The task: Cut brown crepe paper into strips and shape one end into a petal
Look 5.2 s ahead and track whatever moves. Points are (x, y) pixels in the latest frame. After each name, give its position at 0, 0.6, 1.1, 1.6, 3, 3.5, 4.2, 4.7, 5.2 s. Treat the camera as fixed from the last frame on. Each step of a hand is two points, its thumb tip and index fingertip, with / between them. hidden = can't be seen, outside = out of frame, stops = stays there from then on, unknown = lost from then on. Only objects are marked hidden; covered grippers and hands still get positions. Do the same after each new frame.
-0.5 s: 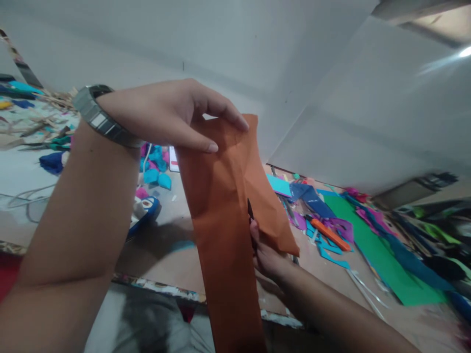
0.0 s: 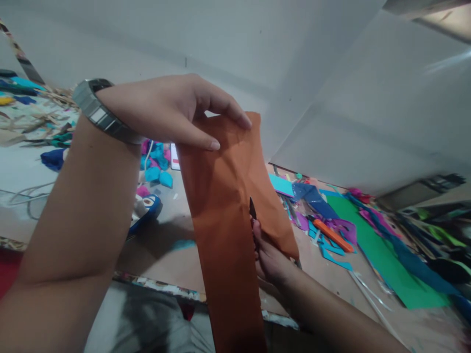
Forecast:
right hand: (251, 223)/(231, 230) (248, 225)/(230, 221) (251, 226)/(242, 218) (254, 228)/(246, 225) (250, 226)/(243, 217) (254, 226)/(249, 227) (253, 220)/(247, 214) (253, 218)/(244, 209) (252, 218)/(242, 209)

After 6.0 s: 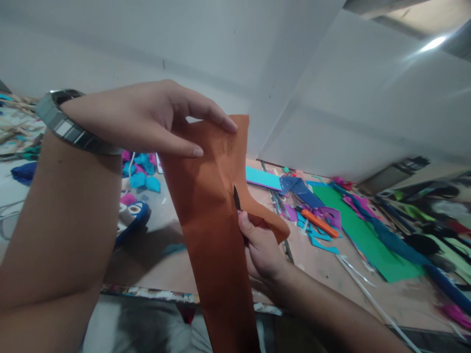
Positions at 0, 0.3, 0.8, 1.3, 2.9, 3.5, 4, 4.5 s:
brown crepe paper sheet: (216, 222) (216, 222) (216, 223) (214, 224) (203, 226) stops
small dark-bladed scissors: (239, 209) (239, 209) (237, 209) (240, 208) (234, 196) stops
right hand: (240, 210)/(227, 199) (238, 209)/(225, 200) (237, 210)/(222, 199) (242, 212)/(228, 206) (233, 202)/(229, 214) (230, 203)/(216, 204) unknown

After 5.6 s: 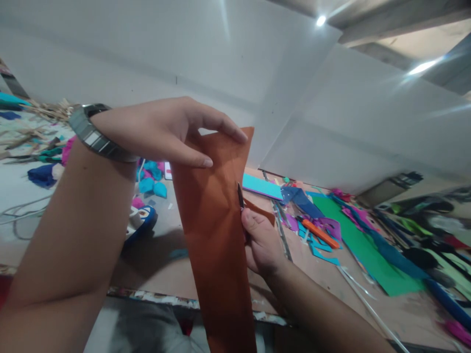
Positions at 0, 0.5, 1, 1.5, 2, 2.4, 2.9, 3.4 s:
left hand: (216, 163)/(244, 141) (213, 165)/(244, 143) (216, 166)/(245, 142) (217, 168)/(249, 143) (218, 173)/(251, 143) (222, 173)/(253, 139) (220, 168)/(249, 143) (216, 165)/(249, 143)
right hand: (241, 212)/(229, 216) (241, 212)/(228, 214) (239, 211)/(227, 213) (242, 203)/(227, 196) (245, 201)/(232, 205) (245, 202)/(231, 201) (245, 203)/(235, 208) (242, 202)/(231, 196)

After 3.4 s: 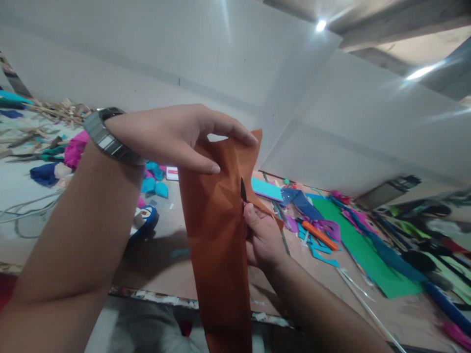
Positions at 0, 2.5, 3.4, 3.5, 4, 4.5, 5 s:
small dark-bladed scissors: (244, 200) hidden (245, 190) (245, 190) (247, 187) (246, 183) (246, 183)
left hand: (221, 167)/(253, 145) (226, 173)/(259, 147) (226, 172)/(260, 148) (224, 172)/(260, 147) (226, 171)/(263, 150) stops

